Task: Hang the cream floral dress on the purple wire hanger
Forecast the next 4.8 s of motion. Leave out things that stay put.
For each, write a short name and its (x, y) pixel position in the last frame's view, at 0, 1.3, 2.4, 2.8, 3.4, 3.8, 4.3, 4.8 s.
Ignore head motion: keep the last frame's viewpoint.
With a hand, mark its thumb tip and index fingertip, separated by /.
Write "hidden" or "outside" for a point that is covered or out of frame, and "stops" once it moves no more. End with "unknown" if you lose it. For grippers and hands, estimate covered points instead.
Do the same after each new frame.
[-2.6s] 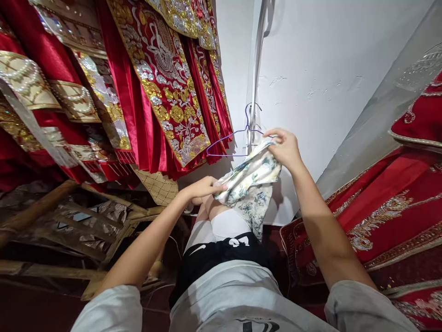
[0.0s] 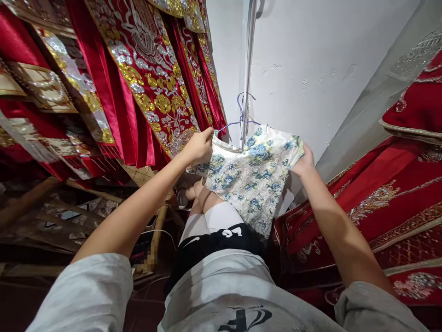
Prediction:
cream floral dress: (250, 175) (242, 177) (235, 170) (235, 171) (242, 173) (246, 176) (236, 163) (241, 168)
purple wire hanger: (243, 127) (256, 129) (244, 129) stops
left hand: (209, 140)/(215, 139) (214, 149)/(229, 154) (236, 201)/(232, 189) (229, 198)/(215, 187) (240, 203)/(241, 199) (242, 172)/(244, 170) (227, 121)/(225, 131) (243, 145)/(241, 149)
right hand: (292, 131)/(274, 143) (270, 153)/(281, 125) (233, 185)/(239, 200) (240, 190)/(243, 196) (243, 158)/(244, 162) (246, 137)/(247, 146) (246, 151)/(245, 160) (245, 136)/(246, 150)

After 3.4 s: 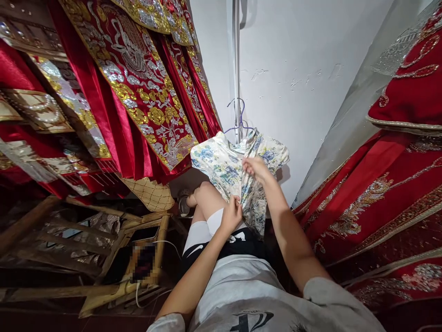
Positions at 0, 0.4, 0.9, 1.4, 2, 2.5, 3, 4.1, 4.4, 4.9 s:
cream floral dress: (240, 175) (244, 178) (233, 167) (238, 171) (238, 173) (246, 167) (254, 199) (239, 184) (230, 179) (236, 180)
purple wire hanger: (238, 131) (238, 131) (238, 131) (238, 131) (238, 131) (238, 131) (238, 131) (238, 131) (238, 131) (246, 141)
left hand: (241, 205)/(241, 201) (240, 174)/(241, 172) (220, 126)/(219, 135) (238, 148)/(237, 152) (234, 139)/(234, 145) (199, 168)/(197, 168) unknown
right hand: (240, 160)/(241, 164) (241, 140)/(242, 148) (242, 153)/(242, 163) (239, 139)/(242, 153) (243, 155)/(243, 161) (246, 175)/(245, 180) (269, 173)/(272, 182) (247, 145)/(246, 149) (247, 156)/(253, 157) (245, 169)/(243, 168)

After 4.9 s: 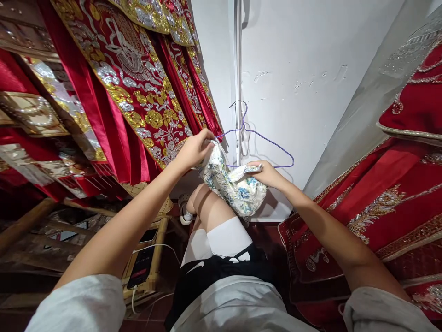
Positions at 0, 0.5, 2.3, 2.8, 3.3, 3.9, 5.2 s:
cream floral dress: (236, 186) (246, 183) (207, 189) (235, 189) (227, 178) (234, 182) (246, 183)
purple wire hanger: (247, 146) (241, 138) hidden hidden (235, 140) stops
right hand: (246, 175)/(243, 173) (274, 159)/(275, 154) (277, 210)/(228, 193) (245, 201)/(239, 206) (238, 194)/(243, 204) (255, 192)/(256, 198) (239, 146)/(238, 152)

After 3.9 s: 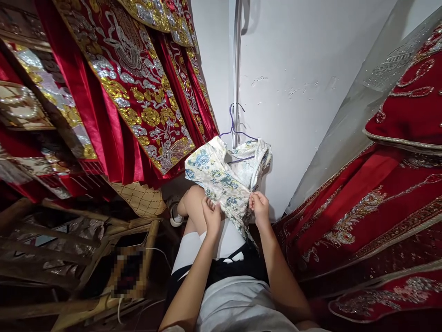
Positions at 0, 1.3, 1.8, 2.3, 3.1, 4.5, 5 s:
cream floral dress: (229, 183) (242, 184) (230, 172) (236, 188) (250, 201) (248, 177) (245, 179)
purple wire hanger: (235, 144) (235, 144) (235, 144) (235, 144) (235, 144) (237, 133) (231, 134)
left hand: (222, 199)/(213, 193) (233, 178)/(233, 172) unknown
right hand: (251, 193)/(251, 199) (236, 147)/(235, 153) (234, 173)/(232, 179) (233, 204)/(235, 211) (254, 169)/(252, 169) (273, 132)/(272, 144) (291, 133)/(276, 141)

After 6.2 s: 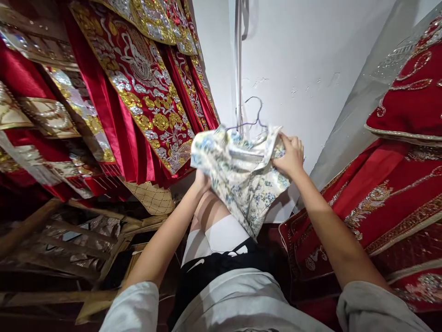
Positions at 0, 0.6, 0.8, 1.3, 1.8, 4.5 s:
cream floral dress: (240, 177) (240, 181) (234, 179) (236, 179) (233, 179) (251, 201)
purple wire hanger: (249, 135) (237, 146) stops
left hand: (221, 158)/(225, 157) (235, 193)/(229, 183) (235, 197)/(225, 187) (239, 202)/(234, 192) (227, 198)/(217, 190) (243, 174)/(248, 171)
right hand: (270, 156)/(276, 136) (236, 165)/(231, 143) (251, 173)/(249, 173) (240, 192)/(244, 199) (244, 197)/(249, 203) (240, 166)/(243, 174)

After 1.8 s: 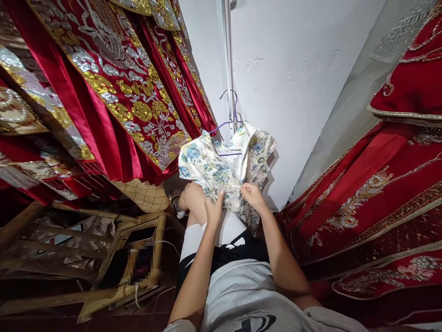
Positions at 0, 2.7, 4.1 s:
cream floral dress: (228, 171) (248, 193) (236, 178)
purple wire hanger: (230, 136) (230, 136) (241, 135)
left hand: (223, 191)/(212, 183) (238, 166)/(243, 162) (202, 140)/(212, 133)
right hand: (240, 188)/(245, 194) (235, 157)/(238, 166) (268, 152)/(262, 132)

